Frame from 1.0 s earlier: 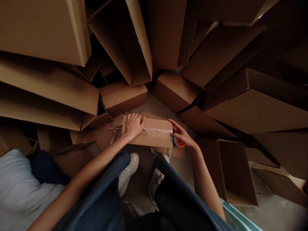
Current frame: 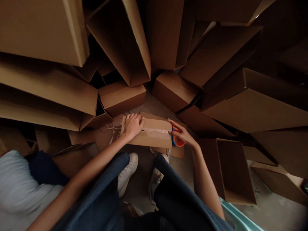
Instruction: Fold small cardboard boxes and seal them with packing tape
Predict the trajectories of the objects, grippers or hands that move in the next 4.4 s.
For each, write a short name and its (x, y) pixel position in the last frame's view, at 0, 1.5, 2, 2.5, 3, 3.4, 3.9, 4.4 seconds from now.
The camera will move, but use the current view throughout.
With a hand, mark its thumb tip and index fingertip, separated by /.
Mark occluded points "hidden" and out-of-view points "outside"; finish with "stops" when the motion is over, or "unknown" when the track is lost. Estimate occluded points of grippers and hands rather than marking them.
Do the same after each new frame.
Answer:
right hand: (169, 132)/(167, 121) (170, 133)/(166, 119) (170, 132)/(167, 121) (171, 134)/(167, 121) (170, 137)/(168, 120) (167, 136)/(168, 119) (163, 136)/(180, 116) (155, 135)/(175, 117)

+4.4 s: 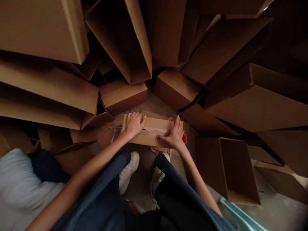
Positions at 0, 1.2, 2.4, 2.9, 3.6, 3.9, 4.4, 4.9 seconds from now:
right hand: (156, 133)/(177, 115) (154, 135)/(169, 113) (162, 135)/(178, 114) (153, 132)/(169, 111) (154, 132)/(171, 112) (159, 133)/(176, 113) (159, 134)/(175, 113) (154, 133)/(171, 113)

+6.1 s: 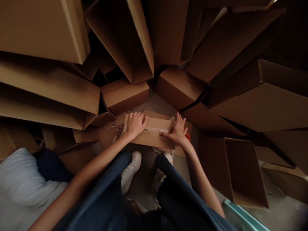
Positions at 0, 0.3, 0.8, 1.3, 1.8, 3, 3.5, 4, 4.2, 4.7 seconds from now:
left hand: (147, 117)/(145, 117) (137, 112)/(139, 107) (137, 122)/(125, 108) (154, 129)/(138, 110) (147, 129)/(132, 105) (132, 124)/(133, 126) unknown
right hand: (160, 132)/(176, 112) (160, 132)/(175, 112) (146, 129)/(160, 110) (164, 119)/(170, 105) (158, 119)/(164, 106) (158, 119)/(164, 108) (157, 119)/(163, 109) stops

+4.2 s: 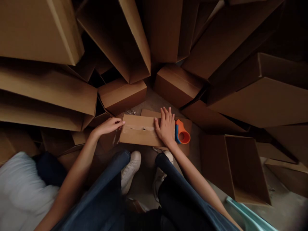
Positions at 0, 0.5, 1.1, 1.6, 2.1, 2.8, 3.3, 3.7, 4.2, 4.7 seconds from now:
right hand: (156, 119)/(161, 109) (156, 119)/(160, 109) (155, 119)/(155, 115) stops

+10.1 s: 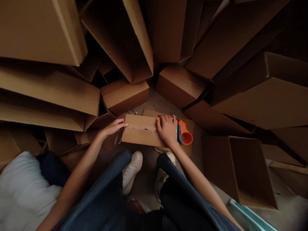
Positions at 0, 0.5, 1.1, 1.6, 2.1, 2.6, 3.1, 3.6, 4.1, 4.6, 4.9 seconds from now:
left hand: (127, 125)/(126, 127) (127, 124)/(126, 126) (127, 125)/(127, 127) (125, 127)/(125, 127) (128, 131)/(123, 127) (128, 132)/(123, 127) (127, 131)/(122, 127) stops

